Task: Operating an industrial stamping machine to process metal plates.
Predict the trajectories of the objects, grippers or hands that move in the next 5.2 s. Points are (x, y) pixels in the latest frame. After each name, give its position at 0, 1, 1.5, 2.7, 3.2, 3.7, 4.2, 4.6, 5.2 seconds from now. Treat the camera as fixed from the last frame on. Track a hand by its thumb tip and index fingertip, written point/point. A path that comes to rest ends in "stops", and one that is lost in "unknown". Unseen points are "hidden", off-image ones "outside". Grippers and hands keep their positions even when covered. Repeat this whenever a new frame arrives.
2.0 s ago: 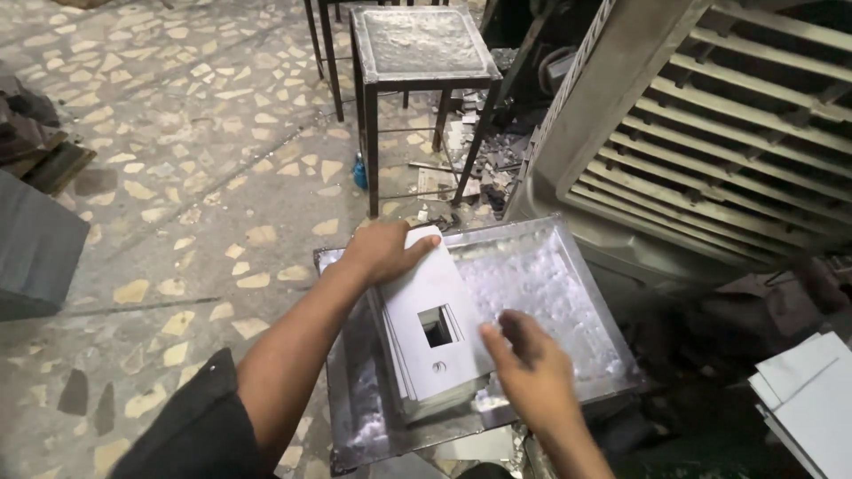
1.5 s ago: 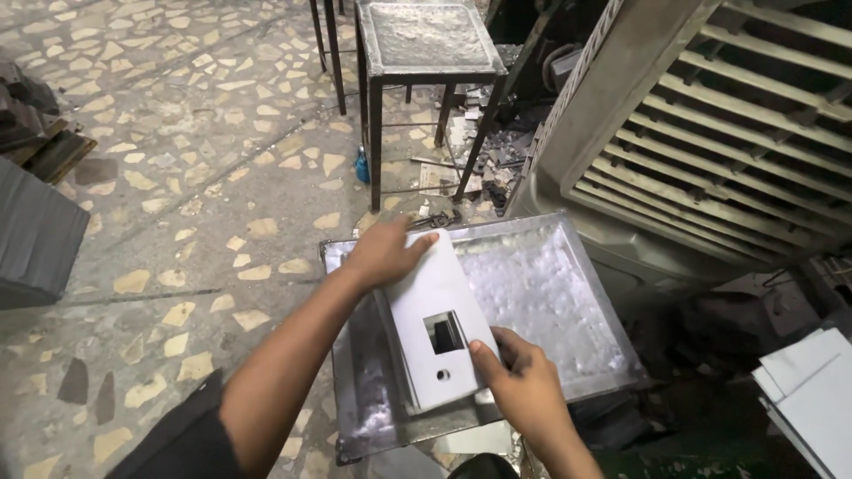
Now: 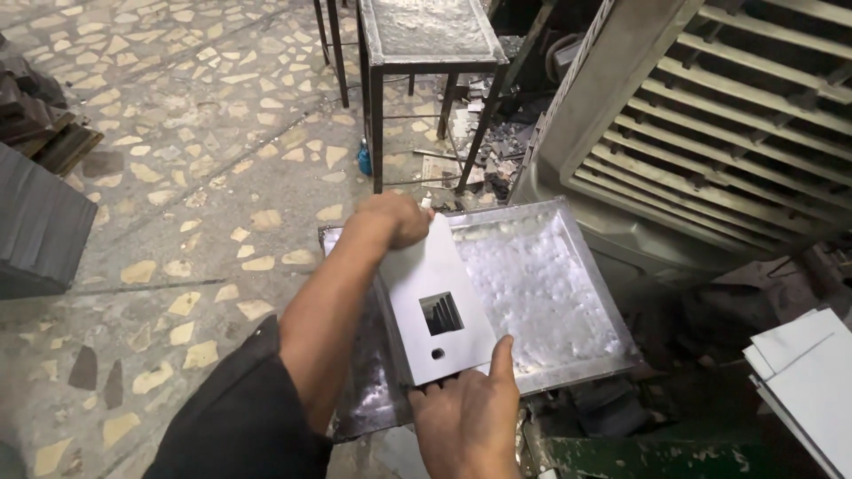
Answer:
stack of metal plates with square cutout: (434, 301) (353, 379) hidden hidden hidden hidden hidden hidden hidden
left hand: (433, 208)/(408, 209) (529, 438)/(508, 407) outside unknown
right hand: (513, 332)/(446, 320) outside outside outside outside outside outside outside outside

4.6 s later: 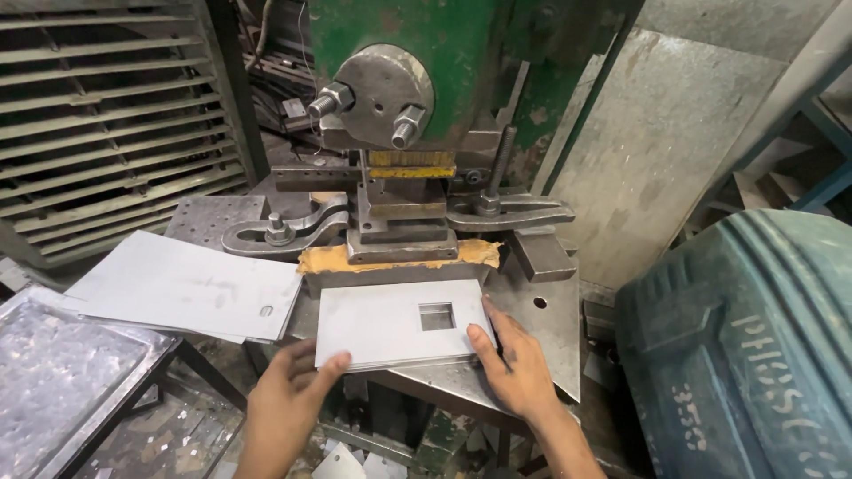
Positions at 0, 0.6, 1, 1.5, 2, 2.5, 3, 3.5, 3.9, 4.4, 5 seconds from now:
stack of metal plates with square cutout: (402, 323) (403, 325) (405, 346) (405, 344) (401, 364) (409, 362) (415, 361) (431, 338) (437, 342) (436, 336) (465, 335)
left hand: (346, 361)/(314, 347) (344, 355)/(324, 351) (353, 363)/(346, 374) (353, 347)/(353, 367) (357, 374)/(355, 365) (356, 357)/(366, 367) (362, 342)/(361, 346) (396, 348)/(385, 302) (394, 351)/(359, 278) (386, 349)/(376, 319) (410, 339)/(395, 298)
right hand: (473, 328)/(487, 301) (480, 322)/(485, 294) (482, 327)/(487, 302) (483, 321)/(487, 297) (484, 322)/(486, 305) (479, 322)/(489, 297) (487, 317)/(496, 291) (518, 352)/(528, 317) (498, 355)/(520, 298) (499, 352)/(502, 335) (520, 358)/(524, 342)

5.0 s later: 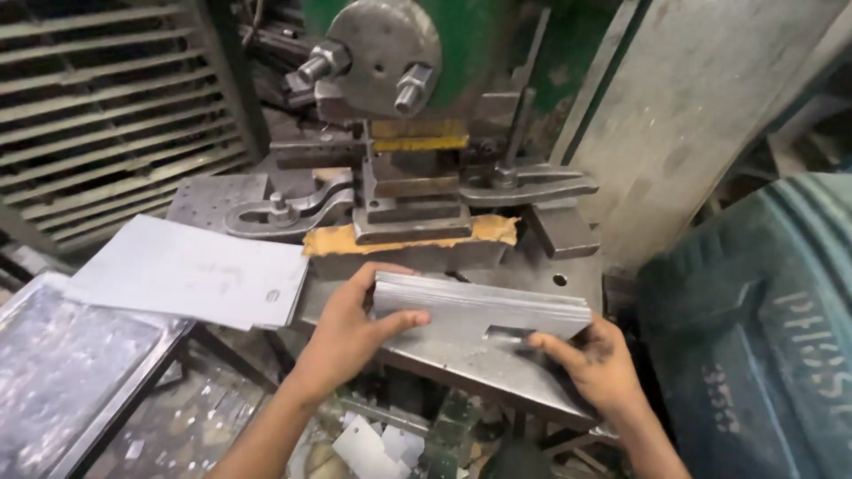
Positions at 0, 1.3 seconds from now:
stack of metal plates with square cutout: (479, 317) (410, 352)
left hand: (422, 325)/(405, 283) (363, 365)/(365, 381)
right hand: (538, 340)/(541, 323) (504, 268)/(493, 264)

